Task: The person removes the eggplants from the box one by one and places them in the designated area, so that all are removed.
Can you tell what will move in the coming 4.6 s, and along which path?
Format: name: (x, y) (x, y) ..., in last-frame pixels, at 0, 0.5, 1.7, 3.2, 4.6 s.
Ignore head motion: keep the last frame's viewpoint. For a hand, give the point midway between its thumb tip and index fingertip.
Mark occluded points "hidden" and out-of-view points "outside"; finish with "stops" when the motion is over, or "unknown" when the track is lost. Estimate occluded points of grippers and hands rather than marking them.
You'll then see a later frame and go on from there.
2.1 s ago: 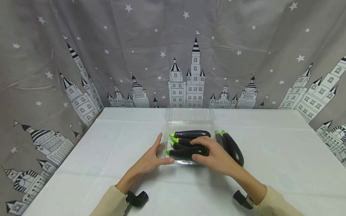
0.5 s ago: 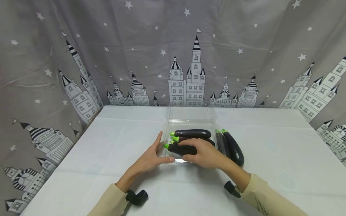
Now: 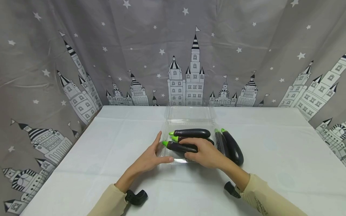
dark purple eggplant with green stem: (184, 148) (184, 146) (202, 137) (233, 142) (247, 147)
right hand: (175, 149) (176, 147) (193, 134) (223, 135) (235, 142)

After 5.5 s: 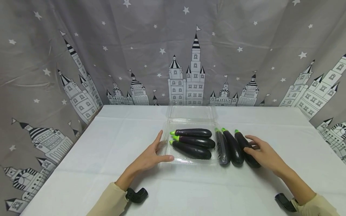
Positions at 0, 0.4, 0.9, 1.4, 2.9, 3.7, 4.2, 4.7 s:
right hand: (237, 142) (237, 143) (237, 143) (237, 143) (219, 140) (201, 146) (189, 145) (180, 145)

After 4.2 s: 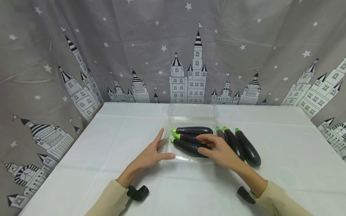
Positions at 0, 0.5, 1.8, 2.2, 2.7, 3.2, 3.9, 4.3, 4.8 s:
dark purple eggplant with green stem: (192, 148) (190, 147) (187, 148) (187, 148) (186, 141) (190, 139) (193, 136) (196, 134) (198, 132)
right hand: (191, 143) (181, 144) (179, 147) (179, 147) (178, 139) (180, 135) (185, 135) (187, 131) (189, 129)

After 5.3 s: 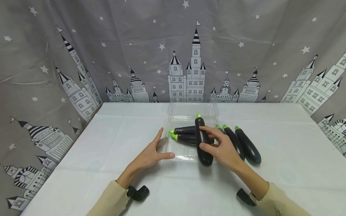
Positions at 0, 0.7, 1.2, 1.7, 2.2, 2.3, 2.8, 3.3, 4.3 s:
dark purple eggplant with green stem: (203, 141) (228, 144) (254, 145) (261, 143) (264, 142) (264, 142) (261, 145) (259, 147) (259, 147)
right hand: (193, 136) (217, 139) (242, 137) (249, 135) (252, 135) (251, 136) (249, 138) (249, 139) (251, 141)

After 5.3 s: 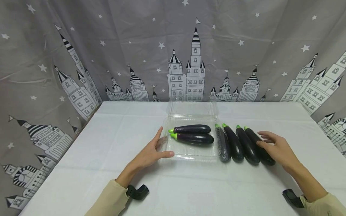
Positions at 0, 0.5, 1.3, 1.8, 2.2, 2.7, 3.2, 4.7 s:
dark purple eggplant with green stem: (193, 139) (193, 139) (193, 139) (193, 139) (193, 139) (193, 139) (192, 138) (189, 144)
right hand: (250, 137) (250, 133) (233, 136) (218, 138) (201, 136) (192, 135) (187, 135) (180, 145)

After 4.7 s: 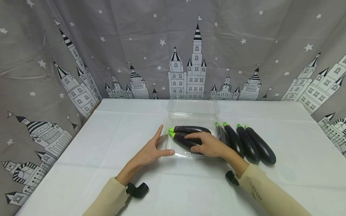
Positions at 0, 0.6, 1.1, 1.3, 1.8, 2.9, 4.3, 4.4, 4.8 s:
dark purple eggplant with green stem: (189, 143) (189, 143) (193, 135) (194, 134) (197, 131) (216, 131) (275, 143) (274, 143) (277, 142)
right hand: (181, 144) (181, 143) (183, 136) (183, 135) (186, 130) (204, 130) (262, 137) stops

